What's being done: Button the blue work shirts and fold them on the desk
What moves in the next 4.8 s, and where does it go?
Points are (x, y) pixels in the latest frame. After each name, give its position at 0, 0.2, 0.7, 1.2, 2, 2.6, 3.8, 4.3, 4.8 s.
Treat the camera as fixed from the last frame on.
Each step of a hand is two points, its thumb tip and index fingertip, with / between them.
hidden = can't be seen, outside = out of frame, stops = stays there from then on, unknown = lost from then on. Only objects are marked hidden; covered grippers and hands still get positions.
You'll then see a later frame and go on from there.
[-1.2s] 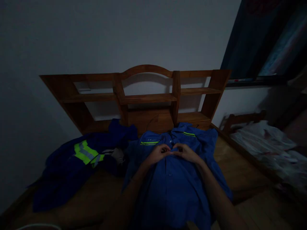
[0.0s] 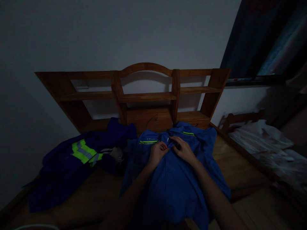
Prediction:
right hand: (175, 147)/(171, 138) (176, 145)/(171, 140) (173, 146)/(168, 143) (172, 144)/(168, 141) (174, 150)/(174, 150) (174, 150)/(173, 149) stops

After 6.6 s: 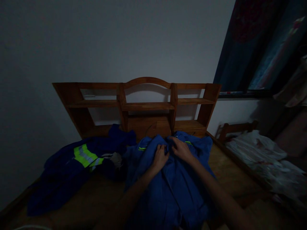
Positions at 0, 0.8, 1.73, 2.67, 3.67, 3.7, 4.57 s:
left hand: (169, 153)/(168, 148) (171, 154)/(166, 149) (170, 160)/(170, 158) (160, 147)/(160, 157) (169, 160)/(166, 157) stops
right hand: (175, 147)/(169, 139) (170, 150)/(169, 150) (171, 150)/(170, 149) (170, 152)/(170, 151) (170, 158)/(168, 157) stops

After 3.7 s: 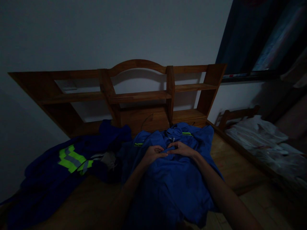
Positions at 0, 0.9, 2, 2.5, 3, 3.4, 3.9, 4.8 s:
left hand: (168, 155)/(165, 152) (167, 154)/(166, 152) (168, 155)/(167, 152) (167, 151)/(165, 148) (165, 150)/(164, 148) stops

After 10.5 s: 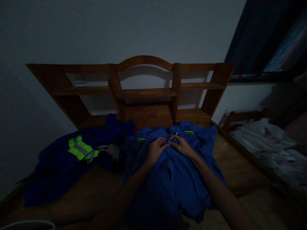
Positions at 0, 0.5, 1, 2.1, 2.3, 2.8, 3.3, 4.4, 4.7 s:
right hand: (170, 142)/(169, 141) (171, 142)/(169, 141) (172, 139)/(171, 138) (168, 144)/(168, 140) (169, 145)/(168, 142) (170, 149)/(168, 147) (170, 144)/(169, 141) stops

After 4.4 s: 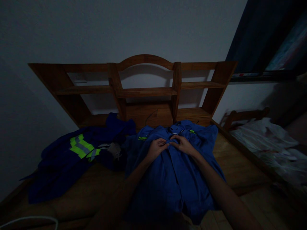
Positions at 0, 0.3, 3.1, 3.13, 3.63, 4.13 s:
blue work shirt with thin neon chest stripes: (174, 170) (174, 170) (176, 176) stops
left hand: (169, 145)/(167, 143) (169, 144)/(167, 142) (171, 147)/(170, 146) (171, 147)/(170, 146) (172, 147)/(172, 148) (177, 153)/(167, 137)

